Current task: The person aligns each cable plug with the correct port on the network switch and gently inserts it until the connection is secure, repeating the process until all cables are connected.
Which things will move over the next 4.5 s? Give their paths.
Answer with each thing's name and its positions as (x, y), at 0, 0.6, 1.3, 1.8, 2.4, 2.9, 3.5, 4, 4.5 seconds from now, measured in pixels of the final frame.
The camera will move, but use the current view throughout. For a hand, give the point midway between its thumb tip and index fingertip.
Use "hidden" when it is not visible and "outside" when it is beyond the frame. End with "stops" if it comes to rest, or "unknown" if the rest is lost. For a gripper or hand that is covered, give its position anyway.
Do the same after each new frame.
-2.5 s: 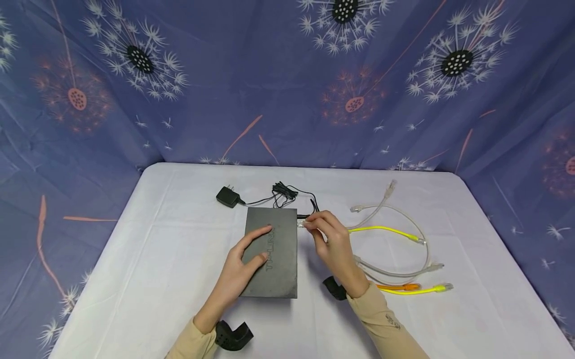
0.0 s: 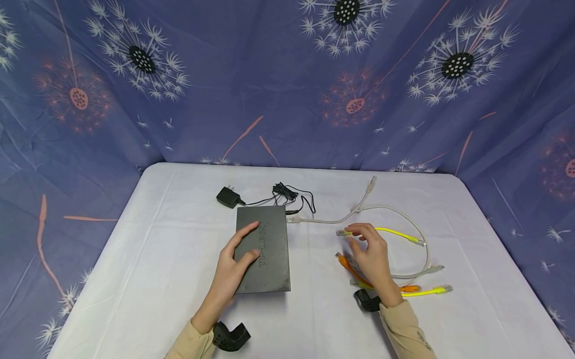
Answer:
yellow ethernet cable: (383, 229) (383, 229) (383, 229) (384, 233) (384, 234) (384, 232) (385, 238) (387, 246) (390, 241)

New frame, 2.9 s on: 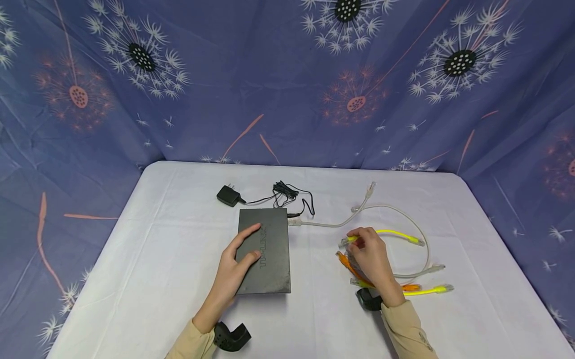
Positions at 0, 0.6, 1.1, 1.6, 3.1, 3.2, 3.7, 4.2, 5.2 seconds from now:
yellow ethernet cable: (385, 231) (385, 237) (387, 245) (390, 240) (381, 243) (380, 243) (375, 241) (367, 241) (361, 240)
right hand: (355, 242) (355, 241) (353, 240) (354, 237) (337, 237) (337, 237) (330, 238) (323, 239) (315, 239)

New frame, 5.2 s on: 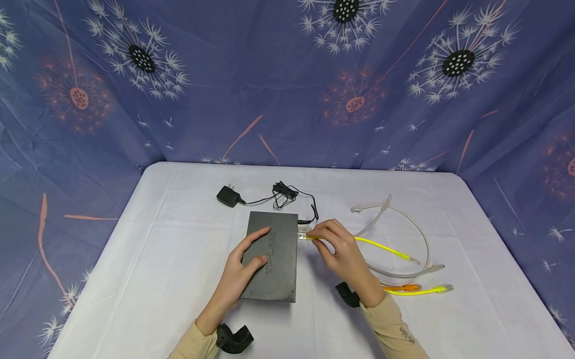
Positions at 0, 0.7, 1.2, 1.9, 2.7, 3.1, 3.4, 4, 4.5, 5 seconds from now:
yellow ethernet cable: (360, 239) (360, 242) (360, 240) (357, 234) (357, 235) (353, 233) (346, 229) stops
right hand: (314, 239) (314, 238) (315, 238) (312, 233) (319, 235) (327, 238) (334, 240) (346, 244) (353, 247) (358, 250)

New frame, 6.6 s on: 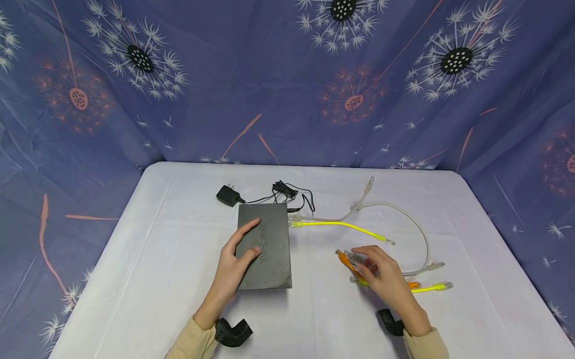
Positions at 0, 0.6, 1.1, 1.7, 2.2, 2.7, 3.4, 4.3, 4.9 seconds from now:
short gray ethernet cable: (404, 273) (403, 272) (403, 273) (403, 280) (403, 279) (402, 282) (394, 272) (375, 257) (365, 250)
right hand: (360, 261) (362, 262) (361, 264) (360, 268) (359, 266) (356, 264) (346, 256) (330, 248) (322, 246)

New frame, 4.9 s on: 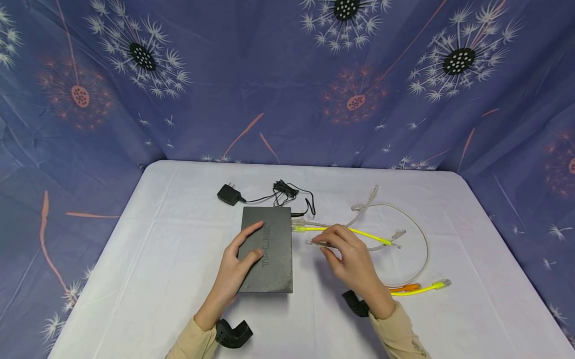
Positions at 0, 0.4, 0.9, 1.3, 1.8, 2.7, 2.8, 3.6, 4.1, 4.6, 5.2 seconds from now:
short gray ethernet cable: (369, 248) (363, 247) (358, 244) (357, 242) (354, 240) (355, 240) (355, 240) (352, 239) (350, 236) (350, 239) (348, 234)
right hand: (323, 246) (317, 245) (314, 244) (313, 242) (312, 241) (311, 240) (311, 239) (309, 238) (308, 235) (308, 237) (318, 236)

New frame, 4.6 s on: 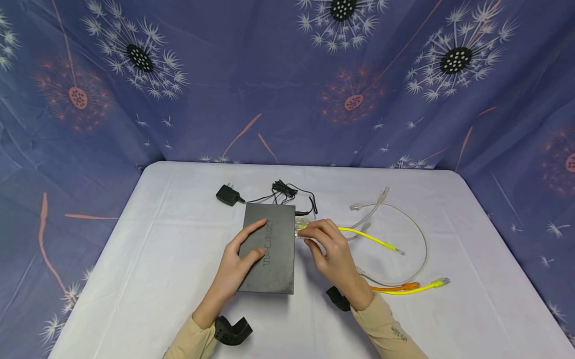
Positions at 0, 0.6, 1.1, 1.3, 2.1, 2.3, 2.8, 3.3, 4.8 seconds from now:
short gray ethernet cable: (349, 238) (347, 234) (339, 236) stops
orange ethernet cable: (377, 288) (377, 288) (377, 288) (377, 288) (377, 288) (377, 288) (377, 288) (377, 288) (361, 278)
right hand: (307, 237) (316, 236) (325, 238) (329, 240) (345, 255) (349, 258) (355, 263) (354, 267) (350, 273)

